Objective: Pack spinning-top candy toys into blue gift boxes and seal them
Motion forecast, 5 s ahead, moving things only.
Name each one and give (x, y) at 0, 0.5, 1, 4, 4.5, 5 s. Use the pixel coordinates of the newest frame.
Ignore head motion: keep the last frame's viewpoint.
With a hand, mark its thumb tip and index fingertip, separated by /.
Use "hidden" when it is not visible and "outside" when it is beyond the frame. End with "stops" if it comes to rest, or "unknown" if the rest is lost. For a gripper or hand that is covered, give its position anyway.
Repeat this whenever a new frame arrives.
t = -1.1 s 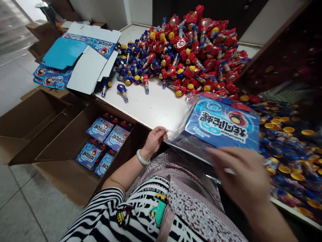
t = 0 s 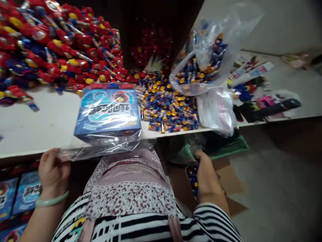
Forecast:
filled blue gift box in clear wrap: (109, 114) (109, 115) (110, 114) (119, 104) (54, 135) outside
left hand: (62, 149)/(57, 150) (61, 149)/(58, 149) (50, 166)/(51, 165) (81, 125)/(85, 126) unknown

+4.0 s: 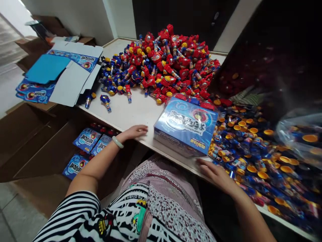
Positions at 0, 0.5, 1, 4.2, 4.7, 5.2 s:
filled blue gift box in clear wrap: (186, 126) (135, 131) (67, 136) (77, 183) stops
blue and white folding gift box: (65, 73) (65, 73) (65, 73) (66, 67) (58, 64) (52, 57)

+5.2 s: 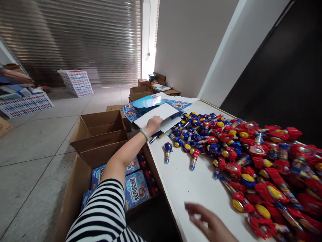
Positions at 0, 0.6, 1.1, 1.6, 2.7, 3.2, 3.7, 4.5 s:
blue and white folding gift box: (160, 111) (177, 163) (198, 195) (269, 226) hidden hidden outside outside
left hand: (158, 123)/(160, 124) (173, 142)/(174, 141) (197, 143)/(200, 151) (239, 175)/(238, 180) unknown

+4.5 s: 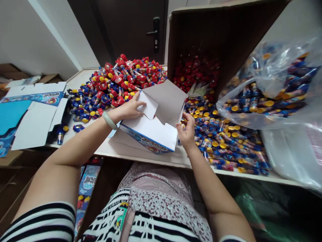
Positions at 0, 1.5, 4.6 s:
left hand: (142, 113)/(146, 104) (139, 107)/(144, 93) unknown
right hand: (177, 121)/(179, 109) (155, 120)/(153, 103) (174, 123)/(168, 115)

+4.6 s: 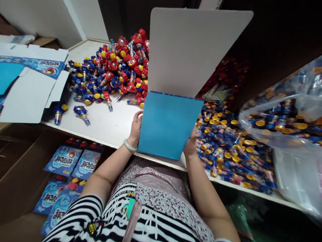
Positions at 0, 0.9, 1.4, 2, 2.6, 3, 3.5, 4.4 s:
blue and white folding gift box: (169, 121) (166, 129) (162, 132) (168, 131) stops
red spinning-top candy toy: (136, 102) (136, 102) (136, 102) (138, 101) (154, 105) (167, 108) (160, 111) (162, 110)
red spinning-top candy toy: (107, 99) (107, 99) (107, 99) (107, 99) (108, 96) (117, 99) (145, 105) (165, 121)
right hand: (195, 130)/(186, 117) (180, 116)/(183, 115) (169, 123)/(166, 118) (163, 126)/(161, 120) unknown

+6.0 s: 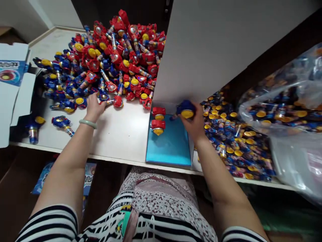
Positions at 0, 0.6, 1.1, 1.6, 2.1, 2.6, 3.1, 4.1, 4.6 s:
blue spinning-top candy toy: (185, 111) (180, 116) (181, 119) (181, 118) hidden hidden (179, 120) stops
blue spinning-top candy toy: (103, 93) (101, 87) (119, 107) (140, 119) (178, 124) (209, 117) (205, 121) (194, 122) (192, 121)
red spinning-top candy toy: (119, 99) (119, 99) (119, 99) (119, 99) (119, 99) (119, 99) (119, 99) (119, 99) (120, 113)
left hand: (107, 100)/(101, 95) (108, 95)/(98, 87) (111, 108)/(114, 105) (127, 113)/(139, 106) (163, 110)/(181, 112) (201, 110)/(192, 108) (181, 120)/(184, 118) (162, 105)/(165, 101) (122, 118)/(121, 109)
right hand: (181, 113)/(193, 99) (179, 122)/(183, 107) (180, 124)/(183, 111) (180, 124)/(181, 110) (172, 139)/(181, 119) (199, 121)/(216, 103) (200, 123)/(204, 109) (181, 123)/(182, 112) (152, 157)/(144, 154)

